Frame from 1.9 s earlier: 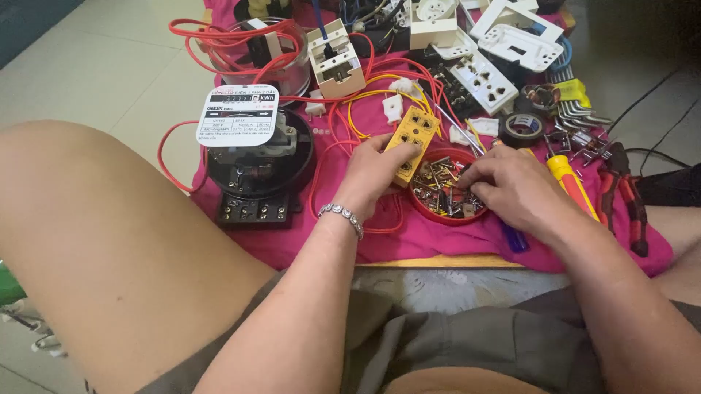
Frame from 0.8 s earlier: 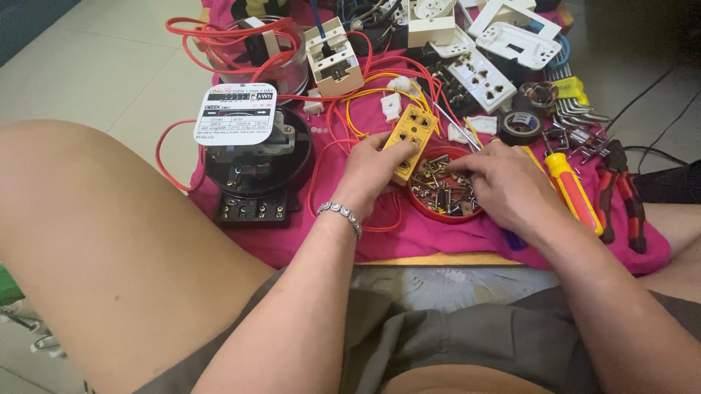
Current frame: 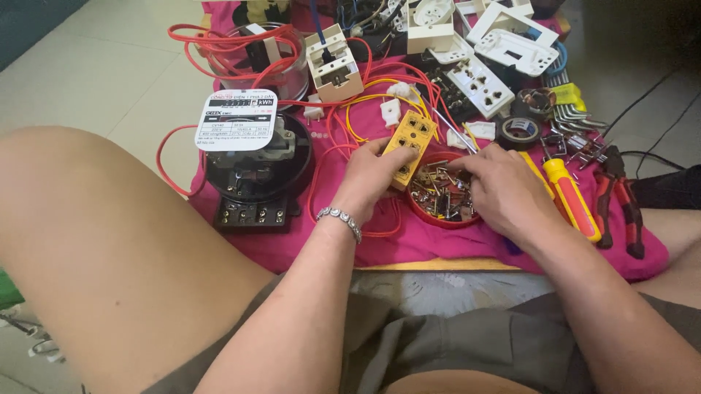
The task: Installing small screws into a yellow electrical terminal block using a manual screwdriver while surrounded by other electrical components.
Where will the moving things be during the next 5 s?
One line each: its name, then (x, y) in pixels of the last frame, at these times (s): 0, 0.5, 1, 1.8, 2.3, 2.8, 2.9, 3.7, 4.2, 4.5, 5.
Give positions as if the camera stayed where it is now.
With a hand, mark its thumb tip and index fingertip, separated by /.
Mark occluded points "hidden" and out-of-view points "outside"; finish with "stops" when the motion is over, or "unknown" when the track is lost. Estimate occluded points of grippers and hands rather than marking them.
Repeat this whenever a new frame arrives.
small dark screw: hidden hidden hidden (452, 144) (450, 146) (449, 149) (450, 147) (480, 141) (491, 129) (480, 155) (474, 181)
right hand: (479, 179)/(451, 169) (445, 180)/(437, 174) (443, 172)/(442, 165) (474, 161)/(455, 138) (471, 160)/(453, 140) (467, 164)/(450, 141) (469, 162)/(452, 140) (491, 147)/(480, 134) (500, 138)/(483, 131) (490, 159)/(482, 154) (489, 185)/(482, 183)

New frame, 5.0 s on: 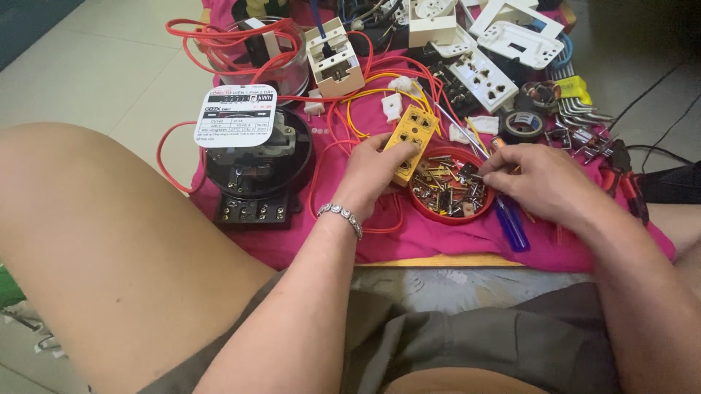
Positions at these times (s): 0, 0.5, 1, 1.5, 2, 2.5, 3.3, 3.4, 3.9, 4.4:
right hand: (492, 182)/(486, 179) (510, 177)/(490, 172) (512, 177)/(475, 171) (518, 174)/(481, 169) (512, 175)/(475, 173) (518, 173)/(483, 173) (502, 169)/(472, 169) (481, 174)/(468, 166) (479, 164)/(482, 165) (467, 163)/(471, 160)

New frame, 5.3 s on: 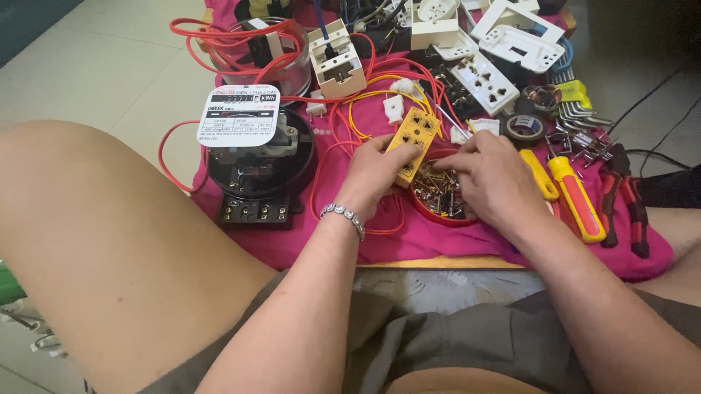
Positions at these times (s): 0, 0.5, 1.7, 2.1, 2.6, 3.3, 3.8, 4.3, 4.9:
right hand: (462, 167)/(440, 170) (464, 169)/(435, 170) (471, 176)/(438, 173) (467, 176)/(434, 168) (470, 177)/(438, 168) (461, 177)/(436, 173) (453, 181)/(428, 187) (459, 182)/(430, 185) (502, 173)/(471, 178)

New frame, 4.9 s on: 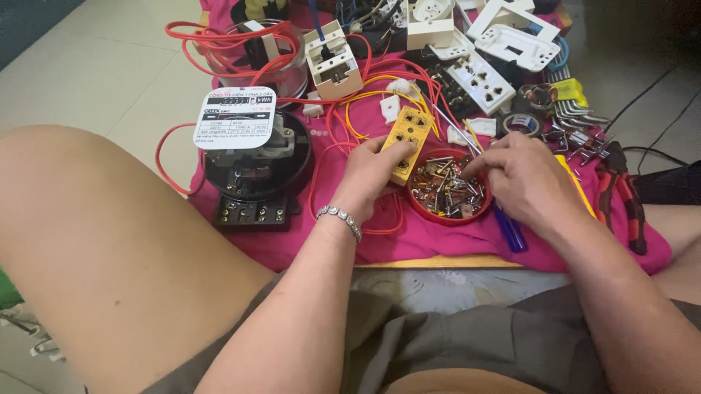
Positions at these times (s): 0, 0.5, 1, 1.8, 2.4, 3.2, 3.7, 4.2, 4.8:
thin silver screw: hidden hidden hidden (447, 200) (442, 186) hidden hidden hidden hidden
right hand: (500, 173)/(469, 178) (485, 180)/(452, 180) (459, 199)/(443, 191) (450, 201)/(449, 194) (455, 189)/(452, 180) (481, 187)/(456, 189) (488, 184)/(458, 180) (501, 182)/(469, 190) (507, 177)/(473, 183)

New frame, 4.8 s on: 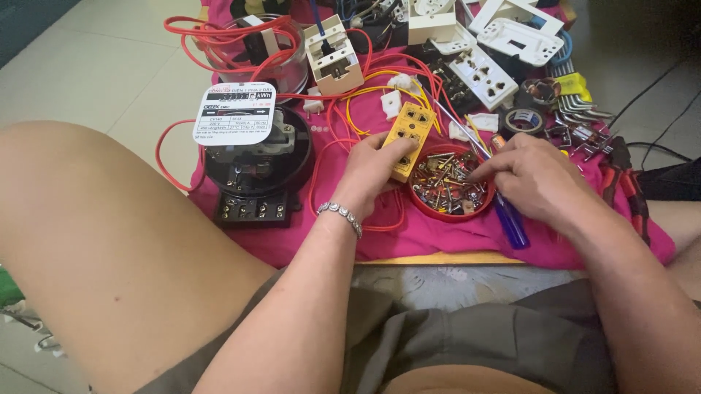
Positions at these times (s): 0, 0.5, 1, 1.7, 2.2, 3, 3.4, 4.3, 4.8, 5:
right hand: (510, 175)/(475, 181) (510, 175)/(484, 188) (525, 171)/(493, 181) (504, 193)/(469, 202) (511, 195)/(478, 211) (504, 188)/(463, 192) (497, 190)/(462, 199) (459, 195)/(451, 192) (473, 186)/(470, 185) (473, 185)/(469, 188)

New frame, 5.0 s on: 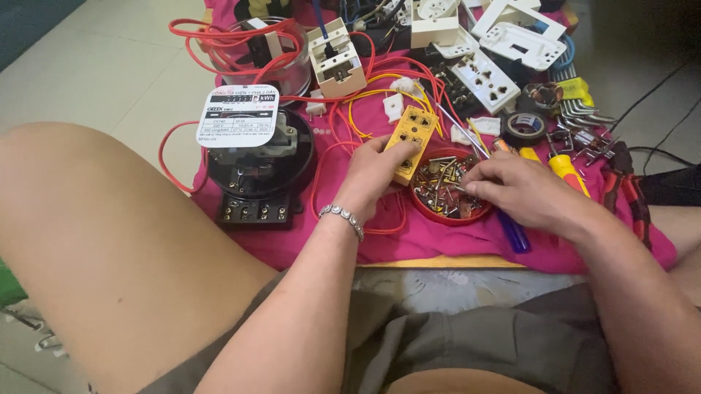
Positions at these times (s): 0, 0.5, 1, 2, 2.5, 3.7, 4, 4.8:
right hand: (473, 189)/(469, 191) (468, 186)/(467, 186) (454, 206)/(451, 201) (450, 202)/(436, 195) (466, 199)/(453, 199) (431, 199)/(444, 198) (441, 201)/(444, 197) (438, 200)/(449, 197)

